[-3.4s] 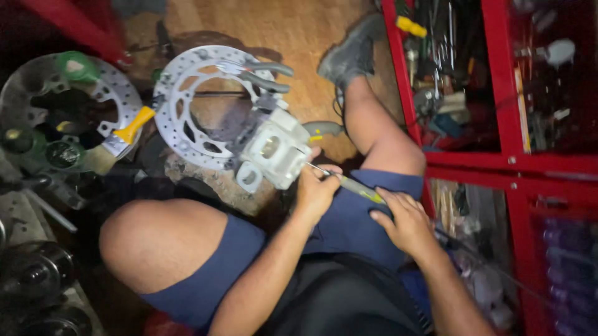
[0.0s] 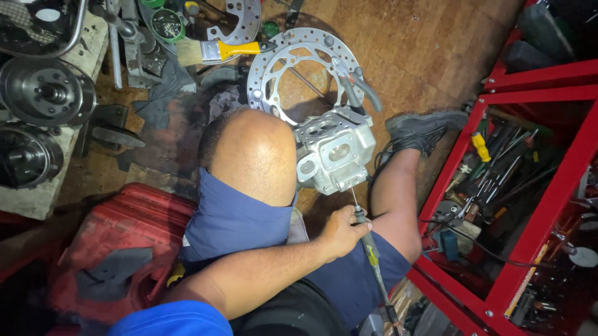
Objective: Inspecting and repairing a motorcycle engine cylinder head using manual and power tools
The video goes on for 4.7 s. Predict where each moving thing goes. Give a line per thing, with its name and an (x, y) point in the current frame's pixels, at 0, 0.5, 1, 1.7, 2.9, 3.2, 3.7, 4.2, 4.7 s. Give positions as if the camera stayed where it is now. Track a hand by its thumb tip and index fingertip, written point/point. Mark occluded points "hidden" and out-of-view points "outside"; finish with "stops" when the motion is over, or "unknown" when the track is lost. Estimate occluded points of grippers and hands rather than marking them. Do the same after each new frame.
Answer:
silver aluminium cylinder head: (336, 151) (336, 151) (343, 138) (342, 132) (298, 109) (297, 107) (294, 102) stops
grey flex-shaft rotary tool handpiece: (369, 248) (369, 240) (366, 236) (367, 230) (368, 248) (370, 251) (372, 256) stops
left hand: (371, 226)/(367, 215) (373, 227)/(363, 222) (355, 173)/(359, 160) (359, 177)/(355, 155) (319, 148)/(325, 140) (319, 146)/(325, 140) (318, 141)/(324, 136) stops

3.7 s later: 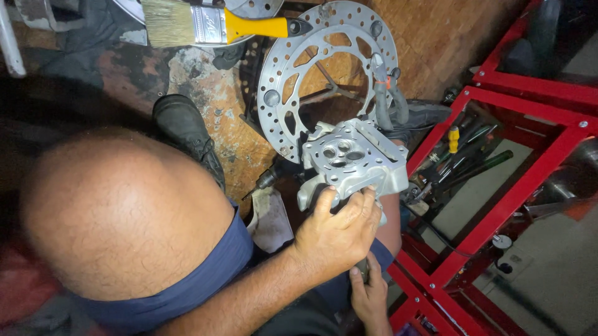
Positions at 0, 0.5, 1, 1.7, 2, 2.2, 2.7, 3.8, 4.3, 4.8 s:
grey flex-shaft rotary tool handpiece: (363, 268) (365, 270) (364, 272) (365, 271) (357, 267) (350, 268) (355, 269) (354, 265) stops
left hand: (374, 215)/(377, 203) (375, 212)/(377, 201) (374, 213)/(377, 201) (374, 215)/(381, 206) (351, 207)/(342, 144) (356, 203)/(347, 155) (370, 196)/(351, 152) (368, 192)/(349, 157) (368, 191)/(365, 154) (368, 190)/(364, 155)
right hand: (355, 270)/(367, 250) (355, 271)/(367, 251) (355, 272)/(369, 253) (355, 273)/(368, 254) (351, 274)/(362, 255) (346, 275)/(356, 255) (349, 276)/(359, 256) stops

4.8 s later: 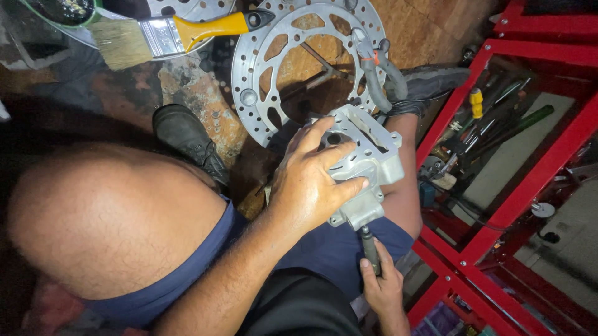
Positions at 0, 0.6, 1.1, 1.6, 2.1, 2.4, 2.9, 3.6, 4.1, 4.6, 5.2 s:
grey flex-shaft rotary tool handpiece: (371, 251) (371, 251) (370, 249) (369, 248) (379, 246) (383, 244) (388, 243) (385, 241) (390, 244) (386, 240) (385, 236)
left hand: (363, 182)/(353, 147) (361, 183)/(352, 149) (362, 183)/(346, 155) (362, 182)/(346, 159) (354, 166)/(339, 136) (352, 163)/(343, 137) (349, 160)/(341, 134) (363, 159)/(350, 136) (360, 157)/(347, 134) (371, 161)/(355, 139) (370, 156)/(357, 132)
right hand: (365, 262)/(376, 241) (365, 262)/(375, 241) (365, 261)/(375, 241) (365, 262)/(373, 237) (377, 260)/(382, 238) (382, 258)/(387, 236) (387, 258)/(391, 234) (384, 260)/(388, 233) (388, 263)/(397, 233) (385, 259)/(395, 233) (383, 256)/(393, 229)

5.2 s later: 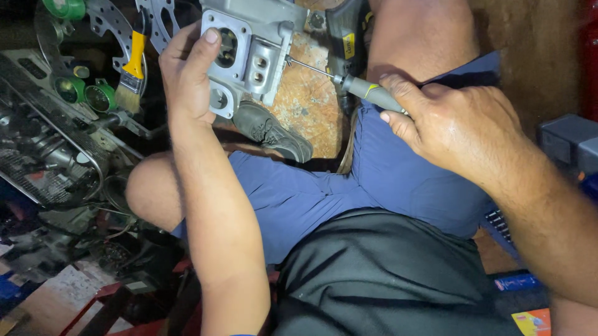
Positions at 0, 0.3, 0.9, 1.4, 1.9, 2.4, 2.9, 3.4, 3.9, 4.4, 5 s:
grey flex-shaft rotary tool handpiece: (373, 93) (374, 95) (373, 95) (371, 95) (367, 95) (370, 96) (366, 95) (360, 93) (356, 93) (364, 89) (364, 83)
right hand: (387, 120)/(388, 75) (389, 120)/(388, 74) (388, 122)/(389, 76) (385, 121)/(388, 76) (381, 121)/(384, 78) (384, 121)/(388, 79) (380, 120)/(385, 79) (374, 119)/(376, 75) (370, 120)/(375, 78) (377, 117)/(381, 70) (377, 110)/(380, 67)

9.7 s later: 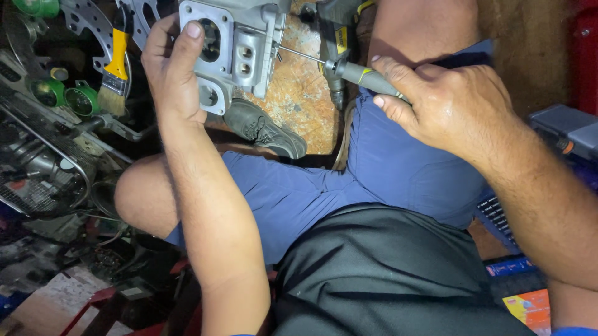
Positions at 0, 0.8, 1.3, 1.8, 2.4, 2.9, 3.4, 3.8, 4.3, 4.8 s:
silver aluminium cylinder head: (232, 43) (230, 43) (230, 43) (231, 43) (231, 43) (231, 43) (232, 42) (246, 14) (221, 17) (218, 17)
left hand: (194, 28)/(191, 21) (195, 28)/(192, 21) (195, 28)/(191, 22) (194, 28)/(191, 21) (194, 28)/(190, 22) (194, 28)/(191, 20) (194, 28)/(189, 18) (217, 24)/outside (197, 31)/(195, 9) (193, 33)/(198, 14)
right hand: (379, 103)/(381, 58) (379, 103)/(382, 58) (379, 103)/(381, 57) (379, 103)/(381, 57) (378, 103)/(380, 57) (379, 102)/(381, 57) (382, 104)/(383, 59) (392, 101)/(375, 58) (401, 100)/(376, 60) (401, 94)/(376, 56)

